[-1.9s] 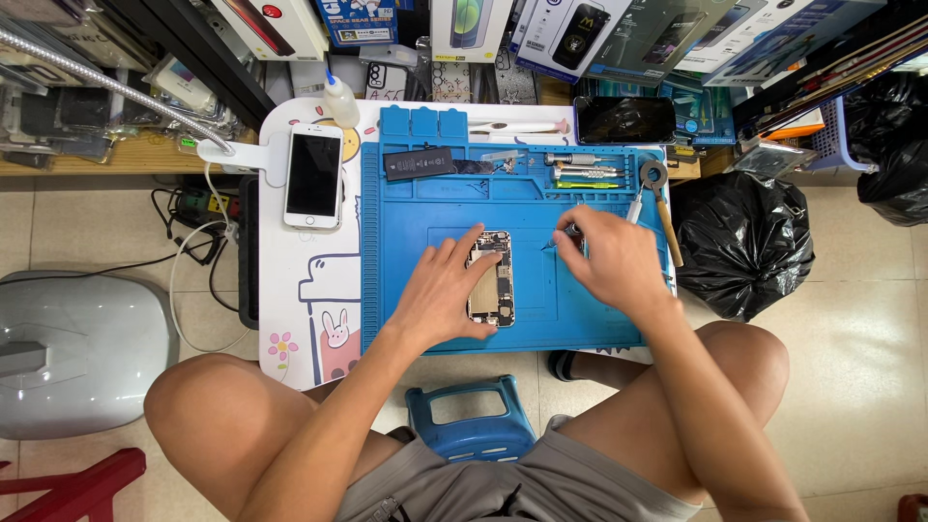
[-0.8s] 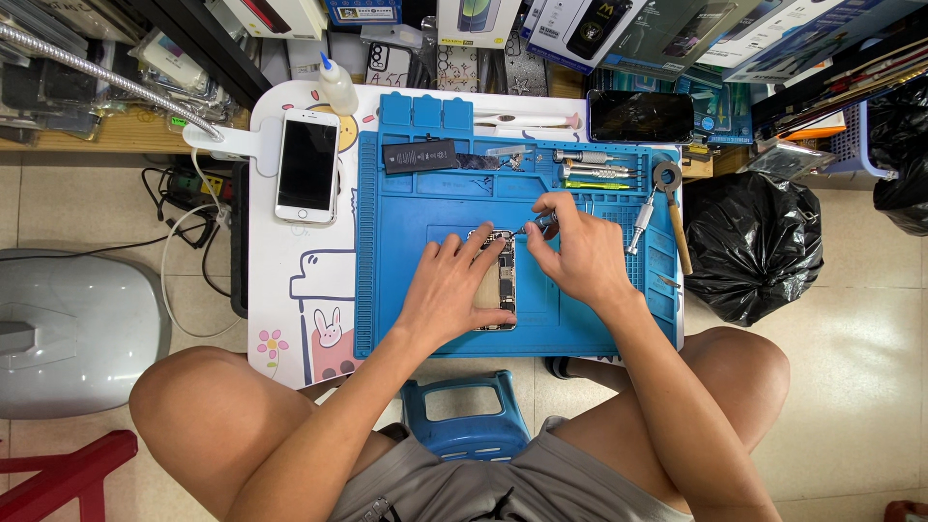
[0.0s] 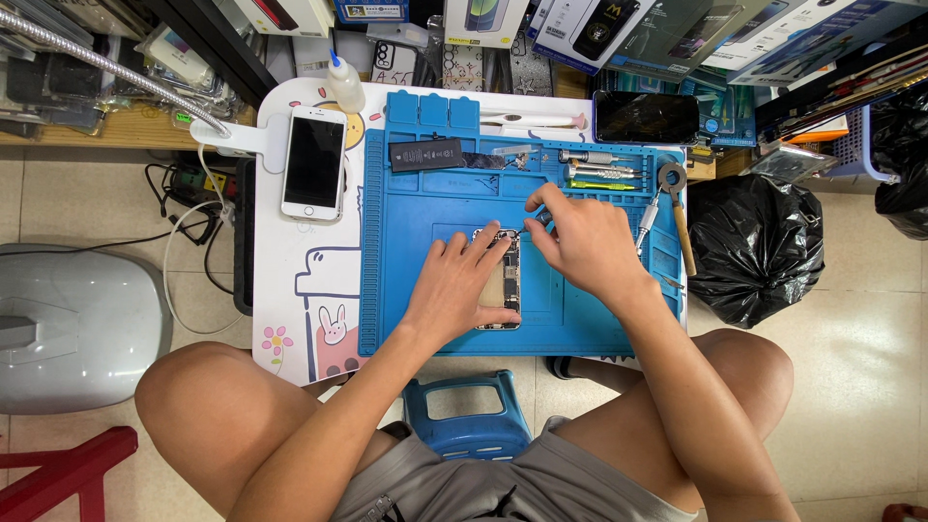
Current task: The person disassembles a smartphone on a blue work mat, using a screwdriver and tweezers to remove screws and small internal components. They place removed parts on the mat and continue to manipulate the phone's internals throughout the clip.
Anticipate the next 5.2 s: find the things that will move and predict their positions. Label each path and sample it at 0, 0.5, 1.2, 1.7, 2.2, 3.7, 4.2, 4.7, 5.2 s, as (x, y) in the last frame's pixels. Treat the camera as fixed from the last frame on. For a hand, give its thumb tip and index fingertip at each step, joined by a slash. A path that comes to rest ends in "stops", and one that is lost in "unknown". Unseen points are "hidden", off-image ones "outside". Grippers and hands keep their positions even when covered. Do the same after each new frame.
blue precision screwdriver: (541, 219) (536, 222) (537, 226) (539, 232) (539, 229) (554, 230) (603, 230) (610, 235) (598, 239)
left hand: (518, 320)/(509, 241) (518, 318)/(508, 241) (520, 324)/(507, 243) (520, 327)/(507, 244) (519, 326)/(508, 244) (522, 327)/(508, 246) (526, 307)/(511, 245) (534, 298)/(511, 244) (530, 291)/(513, 245)
right hand: (531, 220)/(535, 208) (529, 228)/(530, 223) (526, 225)/(530, 218) (526, 225)/(526, 214) (529, 220)/(531, 213) (541, 235)/(541, 215) (587, 226)/(603, 220) (602, 227)/(611, 229) (594, 232)/(601, 235)

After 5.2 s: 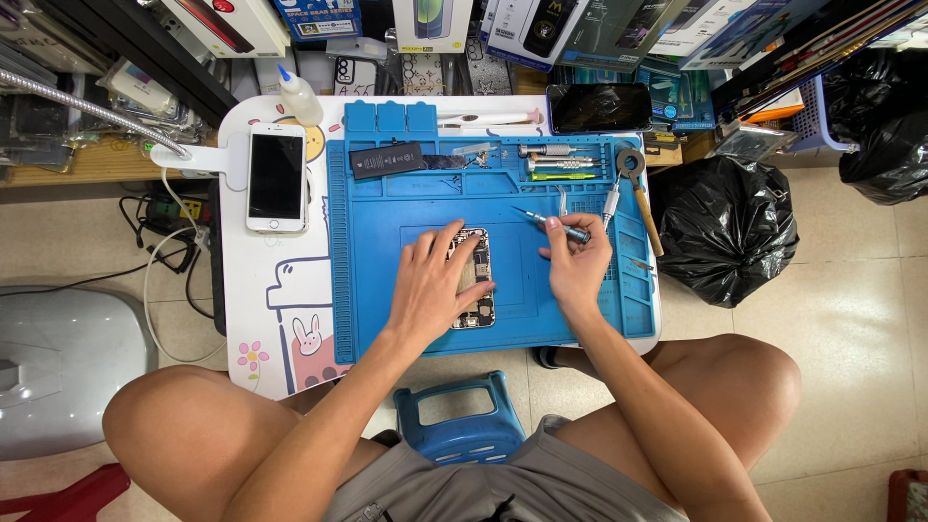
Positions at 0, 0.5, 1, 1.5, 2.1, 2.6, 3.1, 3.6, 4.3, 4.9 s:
blue precision screwdriver: (558, 226) (565, 223) (564, 220) (566, 217) (569, 216) (570, 215) (569, 215) (587, 212) stops
left hand: (496, 283)/(477, 239) (505, 276)/(484, 235) (539, 258)/(514, 212) (547, 252)/(519, 208) (545, 247)/(522, 203) (545, 247)/(523, 203) (540, 248)/(522, 200) (540, 249)/(522, 205) stops
right hand: (553, 220)/(561, 223) (561, 212)/(569, 218) (560, 209)/(566, 215) (563, 206)/(569, 212) (562, 205)/(568, 211) (562, 205)/(568, 210) (558, 209)/(566, 210) (577, 206)/(585, 204) stops

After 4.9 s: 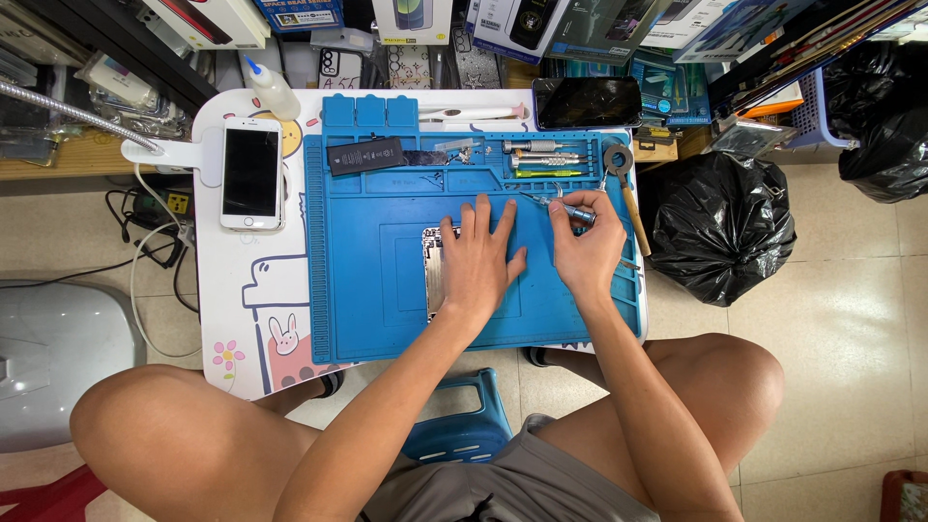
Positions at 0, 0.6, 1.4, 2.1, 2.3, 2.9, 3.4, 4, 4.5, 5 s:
blue precision screwdriver: (567, 210) (527, 226) (488, 212) (480, 214) (480, 214) stops
left hand: (521, 250)/(510, 205) (462, 300)/(435, 237) (479, 308)/(452, 239) stops
right hand: (558, 204)/(564, 202) (505, 221)/(518, 216) (470, 211)/(474, 192) (463, 212)/(470, 202) (462, 211)/(471, 207) (458, 210)/(472, 211) (457, 208)/(463, 202) (459, 211)/(459, 199) (457, 216)/(458, 192) (463, 218)/(458, 193)

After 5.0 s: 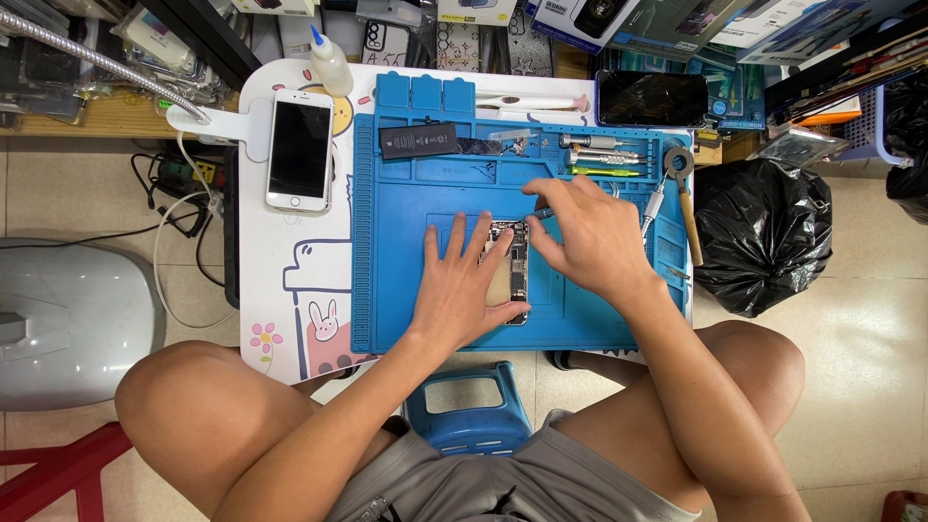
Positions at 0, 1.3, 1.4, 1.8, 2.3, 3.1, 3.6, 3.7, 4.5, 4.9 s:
blue precision screwdriver: (541, 215) (544, 214) (547, 213) (608, 216) (614, 225) (611, 221) (612, 220) (612, 221) (603, 228) (601, 228)
left hand: (530, 309)/(509, 231) (531, 308)/(510, 232) (531, 308)/(510, 232) (537, 309)/(512, 235) (549, 269)/(528, 220) (578, 252)/(553, 205) (579, 247)/(559, 201) (576, 245)/(559, 200) (563, 242)/(557, 202) (558, 238)/(557, 199)
right hand: (530, 216)/(528, 189) (536, 218)/(533, 200) (537, 216)/(536, 196) (596, 200)/(598, 207) (603, 217)/(607, 218) (599, 210)/(600, 209) (599, 212)/(601, 210) (598, 213)/(601, 211) (594, 223)/(591, 215) (595, 223)/(591, 212)

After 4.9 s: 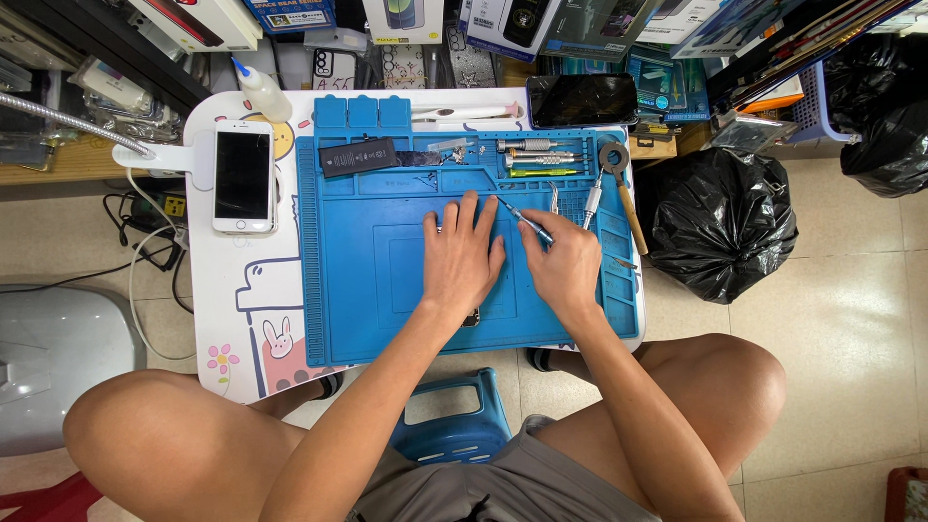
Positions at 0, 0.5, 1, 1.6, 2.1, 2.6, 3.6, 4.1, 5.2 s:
blue precision screwdriver: (531, 225) (545, 230) (626, 211) (609, 206) hidden hidden (580, 210) stops
metal tweezers: (554, 200) (554, 200) (554, 200) (554, 200) (518, 223) (508, 207) (444, 243) (441, 243) (437, 247)
left hand: (498, 238)/(493, 201) (498, 242)/(490, 202) (501, 254)/(485, 219) (441, 301)/(428, 248) (444, 287)/(430, 240) (452, 288)/(439, 241) (468, 319)/(443, 239) stops
right hand: (528, 220)/(523, 210) (537, 226)/(539, 219) (619, 213)/(622, 194) (602, 221)/(611, 202) (543, 208)/(554, 209) (558, 209)/(560, 202) (475, 247)/(472, 240) (475, 244)/(471, 240) (471, 247)/(473, 251)

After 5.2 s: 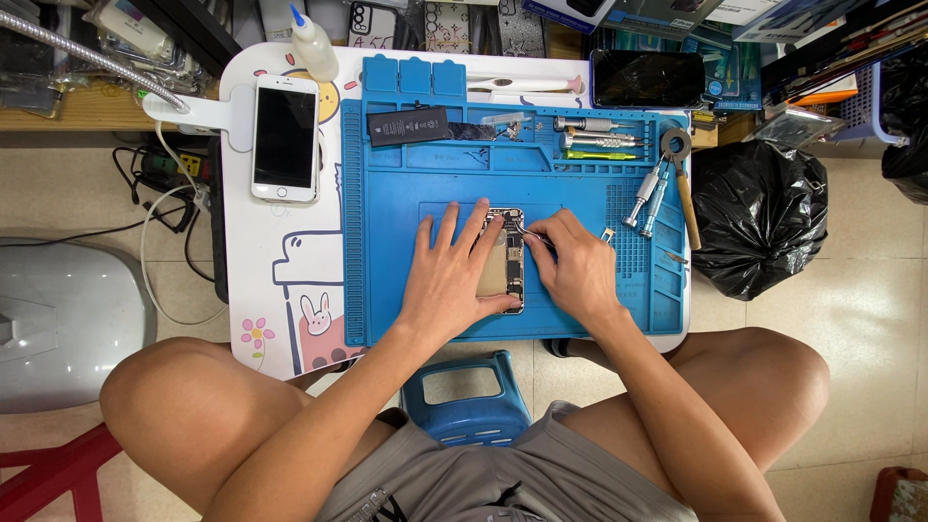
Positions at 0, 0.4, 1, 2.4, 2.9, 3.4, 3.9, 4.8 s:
metal tweezers: (539, 238) (539, 238) (537, 239) (542, 241) (549, 239) (558, 231) (557, 229) (549, 227)
right hand: (529, 232)/(531, 236) (526, 231)/(528, 235) (526, 231)/(524, 234) (532, 232)/(529, 233) (533, 233)/(534, 226) (539, 217)/(533, 215) stops

